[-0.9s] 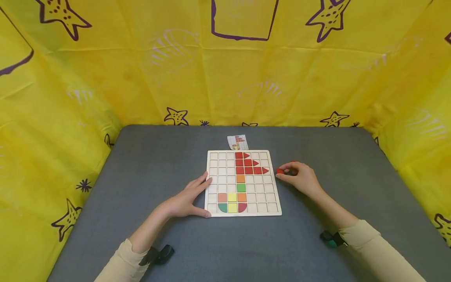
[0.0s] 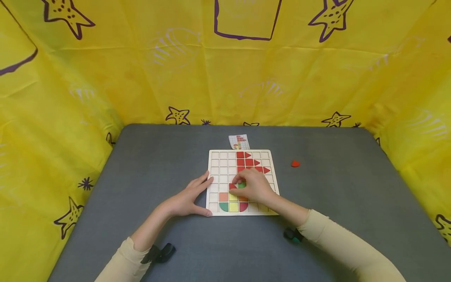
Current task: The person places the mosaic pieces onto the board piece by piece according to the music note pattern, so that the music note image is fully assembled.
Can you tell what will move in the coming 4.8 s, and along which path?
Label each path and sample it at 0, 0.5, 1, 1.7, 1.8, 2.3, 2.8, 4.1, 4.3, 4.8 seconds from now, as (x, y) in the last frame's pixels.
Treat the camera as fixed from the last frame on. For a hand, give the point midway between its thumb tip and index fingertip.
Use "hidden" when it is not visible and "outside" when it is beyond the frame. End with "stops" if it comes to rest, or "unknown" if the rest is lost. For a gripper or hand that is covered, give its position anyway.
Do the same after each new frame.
red quarter-circle mosaic piece: (296, 164) (296, 164) (296, 164) (292, 165) (292, 165) (290, 167) (286, 169) (265, 171) (247, 177) (227, 187)
right hand: (229, 190) (236, 184) (289, 166) (296, 168) (295, 168) (289, 168) (288, 173) (265, 173) (248, 179) (226, 188)

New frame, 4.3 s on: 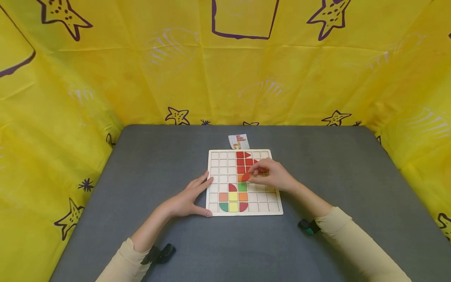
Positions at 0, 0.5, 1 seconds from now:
red quarter-circle mosaic piece: (246, 177) (226, 187) (224, 188)
right hand: (248, 178) (226, 188) (223, 189)

